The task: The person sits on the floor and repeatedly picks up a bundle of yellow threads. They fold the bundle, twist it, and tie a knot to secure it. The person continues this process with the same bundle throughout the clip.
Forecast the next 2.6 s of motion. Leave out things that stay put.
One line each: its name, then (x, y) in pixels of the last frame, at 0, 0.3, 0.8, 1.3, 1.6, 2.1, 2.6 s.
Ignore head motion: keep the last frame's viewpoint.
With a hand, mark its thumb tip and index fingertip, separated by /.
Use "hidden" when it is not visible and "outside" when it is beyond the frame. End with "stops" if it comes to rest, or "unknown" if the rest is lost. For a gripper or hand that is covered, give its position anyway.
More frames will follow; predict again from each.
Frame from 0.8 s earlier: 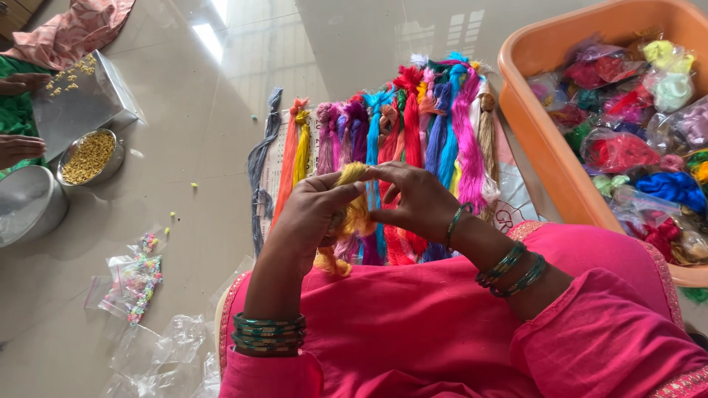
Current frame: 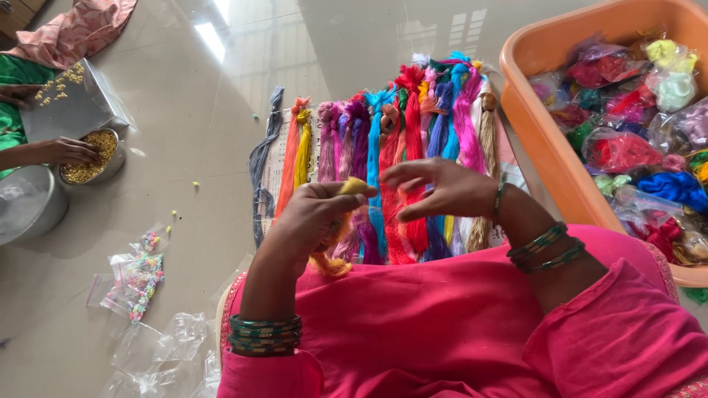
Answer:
golden yellow thread bundle: (341, 221) (359, 223) (358, 202) (346, 207) (348, 203) (339, 208) (339, 221)
left hand: (356, 195)/(367, 192) (357, 201)/(368, 205) (342, 186)/(356, 185) (327, 186)/(337, 183) (329, 194)/(340, 191) (315, 181)/(327, 177) (337, 191)/(347, 187)
right hand: (399, 215)/(385, 186) (370, 199)/(356, 198) (387, 171)/(379, 168) (380, 226)/(378, 213) (395, 181)/(379, 174) (368, 220)/(363, 208) (376, 204)/(361, 202)

